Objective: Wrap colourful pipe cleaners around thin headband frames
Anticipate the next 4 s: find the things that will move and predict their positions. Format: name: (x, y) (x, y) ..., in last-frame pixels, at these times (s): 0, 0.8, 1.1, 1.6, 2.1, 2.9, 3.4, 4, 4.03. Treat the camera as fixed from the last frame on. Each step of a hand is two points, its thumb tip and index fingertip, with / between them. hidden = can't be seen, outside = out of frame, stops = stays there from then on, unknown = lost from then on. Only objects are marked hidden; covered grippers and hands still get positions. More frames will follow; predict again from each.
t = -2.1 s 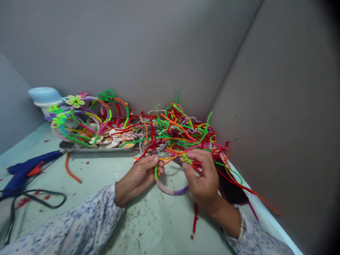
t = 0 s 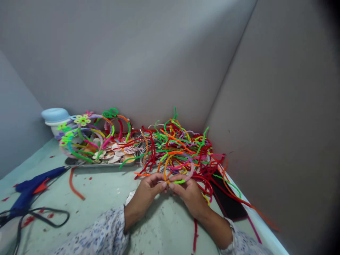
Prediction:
multicoloured wrapped headband: (181, 155) (181, 150) (183, 149) (181, 150) (182, 149) (182, 155) (185, 148) (181, 154) (181, 154)
yellow-orange pipe cleaner: (166, 162) (167, 161) (167, 161) (167, 161) (168, 160) (154, 158) (139, 158) (147, 162) (147, 162)
left hand: (168, 183)/(169, 182) (169, 185)/(168, 186) (170, 186)/(171, 182) (168, 184)/(171, 181) (168, 187)/(170, 180) (159, 180)/(160, 177) (160, 178)/(160, 176) (166, 185)/(166, 185) (166, 185)/(166, 185)
right hand: (171, 184)/(170, 181) (171, 186)/(171, 184) (171, 186)/(172, 184) (171, 187)/(170, 185) (171, 188)/(170, 186) (170, 192)/(169, 190) (172, 188)/(172, 183) (171, 186)/(169, 177) (171, 185)/(169, 176)

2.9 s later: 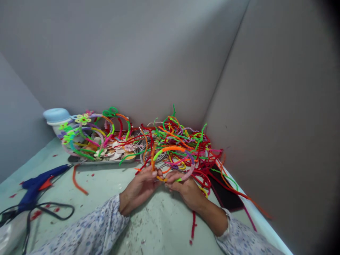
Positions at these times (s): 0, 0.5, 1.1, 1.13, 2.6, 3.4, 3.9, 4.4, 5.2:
multicoloured wrapped headband: (181, 150) (183, 144) (179, 149) (179, 149) (174, 149) (176, 151) (177, 150) (177, 151) (181, 143)
yellow-orange pipe cleaner: (153, 154) (139, 153) (147, 158) (147, 158) (123, 175) (145, 162) (138, 158) (137, 158) (139, 160)
left hand: (158, 174)/(159, 172) (159, 172)/(159, 170) (166, 178)/(165, 179) (166, 178)/(165, 179) (161, 182)/(166, 182) (164, 179)/(166, 177) (163, 178)/(165, 179) (164, 178)/(166, 177) (164, 179)/(162, 172)
right hand: (169, 185)/(169, 183) (171, 181)/(171, 177) (170, 179)/(168, 171) (170, 179)/(169, 171) (170, 177)/(168, 178) (172, 174)/(171, 174) (170, 176)/(169, 177) (170, 176)/(169, 177) (171, 176)/(171, 175)

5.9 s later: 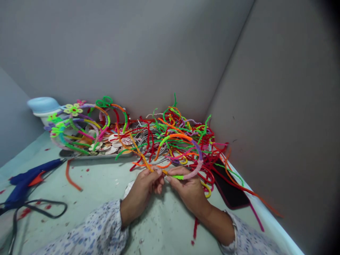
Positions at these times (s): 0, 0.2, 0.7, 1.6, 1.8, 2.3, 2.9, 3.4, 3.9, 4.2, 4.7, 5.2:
multicoloured wrapped headband: (188, 139) (191, 145) (194, 144) (188, 145) (186, 144) (186, 144) (185, 144) (185, 144) (185, 145) (187, 144) (193, 144) (189, 146)
yellow-orange pipe cleaner: (140, 152) (135, 152) (133, 152) (130, 156) (129, 155) (127, 155) (127, 160) (128, 152) (127, 151) (126, 152) (140, 153) (143, 147)
left hand: (162, 170)/(165, 176) (162, 170)/(161, 173) (162, 169)/(160, 170) (164, 169)/(163, 168) (163, 169)/(163, 168) (166, 171)/(164, 170) (167, 172)/(166, 171) (165, 172)/(165, 170) (164, 172)/(165, 171) (164, 172)/(165, 173) (163, 171)/(160, 182) (162, 172)/(158, 183)
right hand: (169, 178)/(169, 176) (170, 177)/(169, 172) (172, 172)/(171, 173) (172, 174)/(172, 174) (172, 173)/(173, 174) (173, 176)/(175, 176) (174, 173)/(175, 173) (173, 175)/(175, 174) (173, 176)/(175, 176) (172, 177)/(174, 176) (171, 173)/(171, 174) (169, 176)/(168, 178)

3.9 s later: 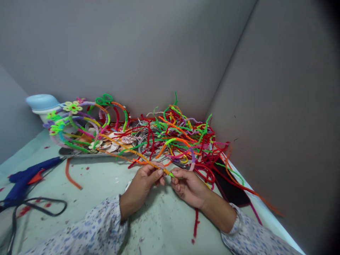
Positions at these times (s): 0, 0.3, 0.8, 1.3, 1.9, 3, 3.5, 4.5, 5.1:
multicoloured wrapped headband: (186, 143) (187, 143) (194, 142) (190, 144) (190, 142) (183, 143) stops
yellow-orange pipe cleaner: (127, 149) (126, 150) (140, 151) (143, 145) (146, 146) (147, 149) (147, 148) (151, 152) (150, 153)
left hand: (164, 171)/(165, 170) (164, 171)/(165, 171) (163, 169)/(161, 180) (162, 170)/(159, 181) (163, 170)/(163, 178) (163, 171)/(162, 180) (163, 169)/(162, 173) (165, 169)/(163, 168) (153, 158)/(155, 159)
right hand: (174, 175)/(176, 174) (173, 176)/(174, 175) (172, 171)/(171, 172) (169, 174)/(169, 176) (171, 173)/(171, 176) (172, 173)/(172, 174) (172, 173)/(172, 173) (173, 173)/(175, 172) (174, 174)/(176, 173)

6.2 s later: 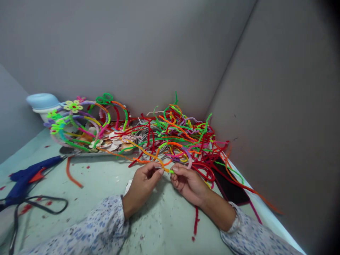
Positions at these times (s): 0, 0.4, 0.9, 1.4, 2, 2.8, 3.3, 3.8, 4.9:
yellow-orange pipe cleaner: (143, 151) (142, 151) (139, 155) (135, 156) (132, 157) (130, 165) (128, 168) (125, 171) (122, 183)

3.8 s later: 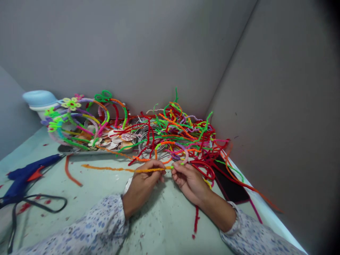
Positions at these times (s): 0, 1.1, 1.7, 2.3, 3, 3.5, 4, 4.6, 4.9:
multicoloured wrapped headband: (175, 143) (176, 143) (179, 137) (180, 138) (177, 141) (175, 143) (171, 145) (164, 147) (159, 151)
yellow-orange pipe cleaner: (125, 169) (122, 182) (127, 167) (126, 165) (121, 169) (114, 177) (110, 187) (119, 214) (129, 213)
left hand: (160, 172)/(166, 168) (160, 173)/(166, 169) (161, 164)/(162, 174) (160, 169)/(162, 177) (160, 171)/(162, 178) (161, 170)/(163, 179) (162, 170)/(162, 180) (161, 175)/(163, 184) (163, 177)/(167, 184)
right hand: (175, 164)/(175, 166) (175, 164)/(176, 165) (173, 168)/(174, 169) (172, 169)/(173, 168) (172, 167)/(171, 169) (173, 166)/(172, 169) (174, 165)/(170, 170) (173, 166)/(170, 174) (173, 167)/(171, 175)

